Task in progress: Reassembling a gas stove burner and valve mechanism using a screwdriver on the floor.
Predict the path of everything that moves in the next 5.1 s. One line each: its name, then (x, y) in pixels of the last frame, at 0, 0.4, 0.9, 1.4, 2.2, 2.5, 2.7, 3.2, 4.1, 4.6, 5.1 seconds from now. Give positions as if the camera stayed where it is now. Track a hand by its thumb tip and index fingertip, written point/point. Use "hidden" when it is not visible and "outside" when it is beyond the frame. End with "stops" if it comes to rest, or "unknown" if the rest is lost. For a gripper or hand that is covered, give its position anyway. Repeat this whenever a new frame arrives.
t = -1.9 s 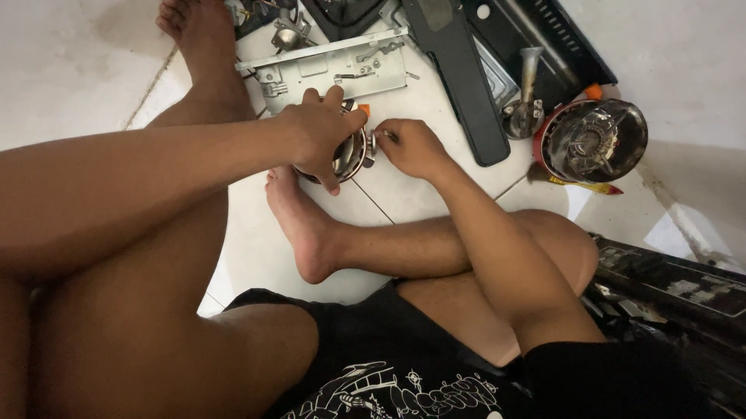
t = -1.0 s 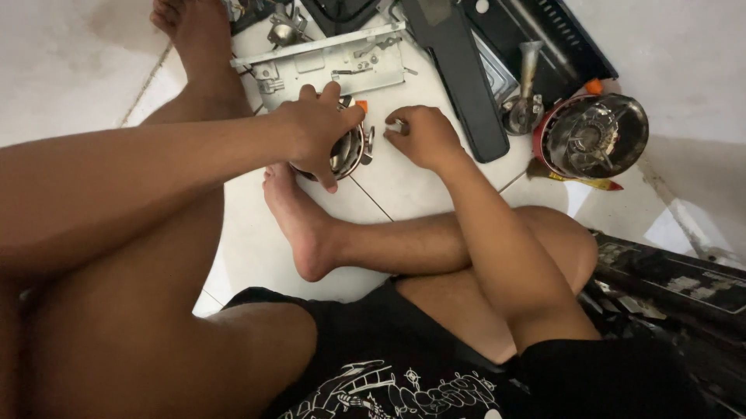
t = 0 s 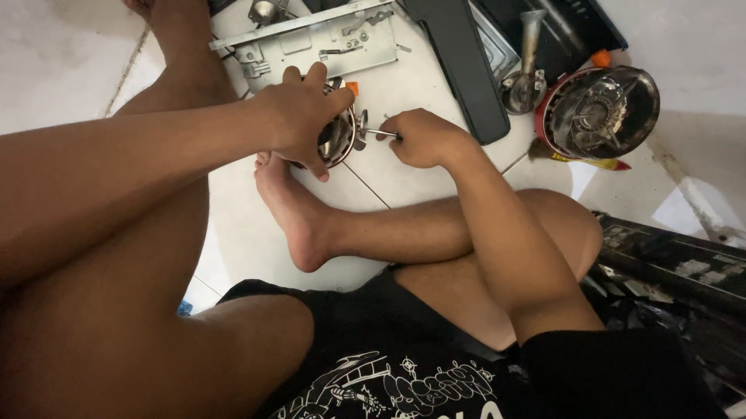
black-handled screwdriver: (393, 135) (393, 135) (396, 137) (412, 92) (401, 89) (391, 96) (390, 98) (405, 74) (406, 141) (392, 128) (389, 127)
left hand: (314, 184)/(342, 107) (313, 182)/(341, 107) (315, 183)/(342, 109) (315, 183)/(342, 109) (318, 184)/(341, 108) (316, 183)/(344, 105) (316, 184)/(343, 105) (313, 185)/(343, 108) (310, 186)/(334, 107) (309, 190)/(323, 106) (311, 192)/(326, 109)
right hand: (402, 145)/(385, 141) (400, 146)/(383, 135) (402, 149)/(383, 134) (405, 122)/(410, 106) (402, 104)/(406, 102) (385, 104)/(390, 101) (387, 109)/(391, 105) (396, 81)/(399, 73) (406, 155)/(392, 137) (392, 138)/(381, 128) (404, 130)/(378, 119)

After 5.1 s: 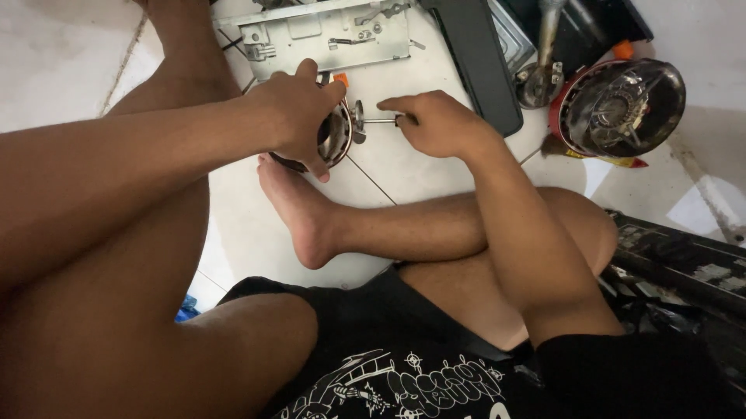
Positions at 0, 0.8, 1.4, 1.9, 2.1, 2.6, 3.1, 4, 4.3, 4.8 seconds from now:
round portable gas stove burner with valve: (317, 128) (318, 131) (312, 129) (311, 131) (307, 131) (299, 135) stops
black-handled screwdriver: (396, 120) (390, 128) (389, 127) (381, 127) (387, 128) (389, 120) (383, 130) (379, 128) stops
left hand: (315, 186)/(332, 100) (307, 185)/(331, 105) (307, 183)/(324, 102) (322, 181)/(325, 104) (346, 151)/(328, 92) (348, 138)/(320, 131) (331, 144)/(325, 135) (327, 145)/(312, 140) (333, 144)/(311, 139) (331, 139)/(322, 125)
right hand: (411, 123)/(384, 111) (395, 132)/(389, 131) (387, 134)/(380, 125) (387, 131)/(377, 123) (381, 135)/(376, 123) (390, 133)/(379, 121) (385, 138)/(375, 134) (383, 139)/(369, 125) stops

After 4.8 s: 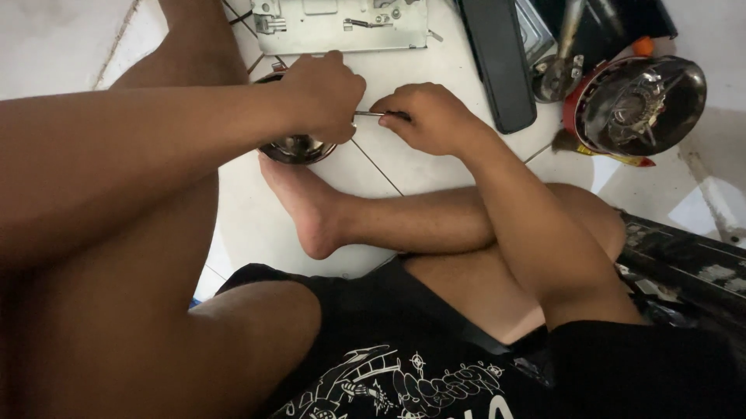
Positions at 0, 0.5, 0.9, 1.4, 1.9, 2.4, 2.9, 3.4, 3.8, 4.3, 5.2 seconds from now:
round portable gas stove burner with valve: (302, 121) (290, 134) (297, 129) (298, 131) (299, 134) (298, 134) (301, 137) (303, 139) stops
black-handled screwdriver: (387, 114) (378, 123) (390, 127) (390, 130) (385, 130) (389, 137) (390, 139) (384, 148) (382, 145) stops
left hand: (339, 126)/(329, 111) (329, 137)/(337, 104) (345, 152)/(342, 95) (357, 144)/(343, 113) (350, 139)/(332, 117) (346, 141)/(333, 122) (346, 144)/(332, 123) (346, 152)/(337, 132) (348, 151)/(342, 125) stops
right hand: (389, 123)/(377, 113) (387, 133)/(378, 120) (399, 135)/(383, 123) (398, 128)/(385, 132) (396, 133)/(387, 138) (393, 142)/(383, 133) (391, 142)/(388, 138) (385, 146)/(381, 167) (394, 151)/(400, 147) (382, 163)/(389, 133) (396, 147)/(395, 140)

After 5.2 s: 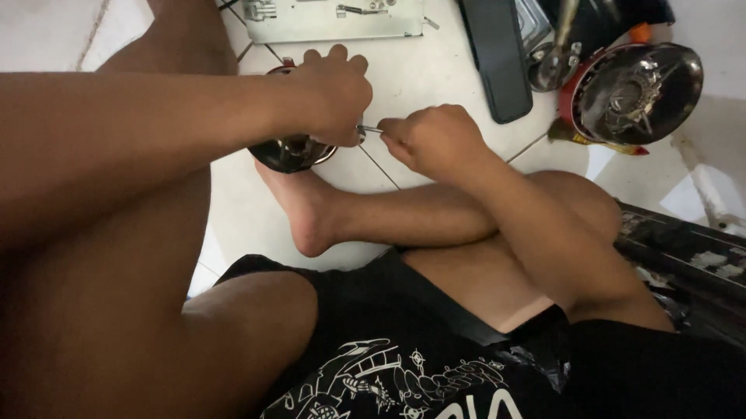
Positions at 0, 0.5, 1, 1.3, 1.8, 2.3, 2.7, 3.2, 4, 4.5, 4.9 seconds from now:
black-handled screwdriver: (380, 132) (385, 121) (385, 122) (381, 122) (385, 121) (377, 113) (388, 116) (384, 123) (374, 118) (389, 109) (385, 114)
left hand: (347, 136)/(333, 113) (352, 126)/(329, 96) (340, 127)/(327, 108) (339, 127)/(325, 102) (346, 126)/(329, 100) (343, 124)/(324, 96) (346, 125)/(322, 98) (340, 127)/(328, 103) (343, 128)/(328, 102) (340, 123)/(322, 95) (334, 120)/(325, 101)
right hand: (393, 137)/(392, 129) (399, 125)/(388, 119) (390, 117)/(393, 133) (383, 128)/(384, 120) (392, 109)/(402, 129) (387, 123)/(383, 111) (386, 130)/(373, 98) (390, 128)/(383, 119) (392, 133)/(384, 116) (397, 114)/(383, 101) (390, 105)/(392, 127)

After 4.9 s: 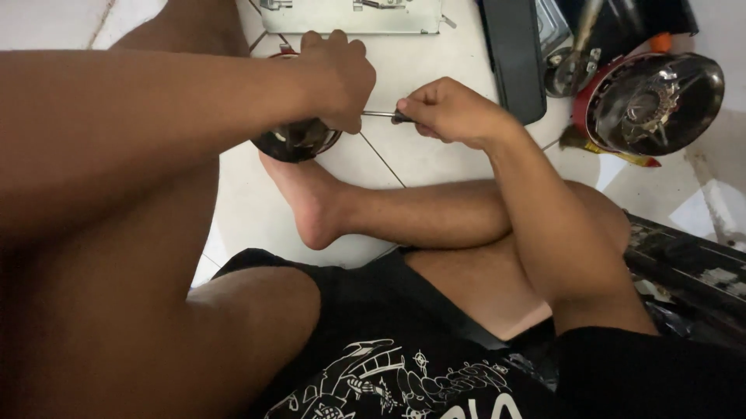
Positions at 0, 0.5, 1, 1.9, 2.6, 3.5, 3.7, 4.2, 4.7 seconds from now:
round portable gas stove burner with valve: (301, 115) (299, 115) (293, 111) (291, 108) stops
black-handled screwdriver: (396, 115) (393, 110) (395, 101) (396, 102) (396, 96) (397, 101) (397, 98) (397, 100) (397, 104)
left hand: (345, 119)/(337, 100) (347, 124)/(336, 99) (345, 124)/(331, 96) (342, 121)/(327, 91) stops
right hand: (402, 106)/(402, 128) (397, 113)/(394, 101) (402, 103)/(398, 72) (419, 78)/(401, 84) (415, 93)/(404, 61) (415, 88)/(400, 76) (409, 101)/(402, 65) (408, 106)/(399, 76) (402, 97)/(392, 80)

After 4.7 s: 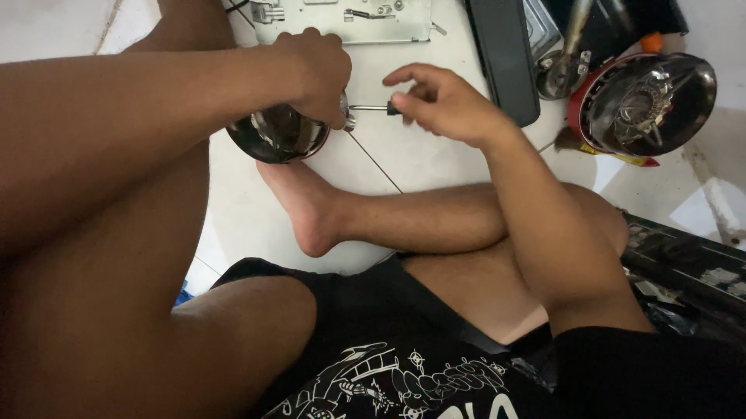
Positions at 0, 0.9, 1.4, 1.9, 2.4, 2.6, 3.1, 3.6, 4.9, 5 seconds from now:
right hand: (395, 102)/(385, 85) (390, 109)/(375, 102) (390, 101)/(378, 97) (390, 122)/(383, 91) (389, 124)/(381, 98) (394, 107)/(380, 103) (395, 104)/(382, 101) (390, 103)/(379, 98) (389, 122)/(383, 97) (389, 124)/(381, 98)

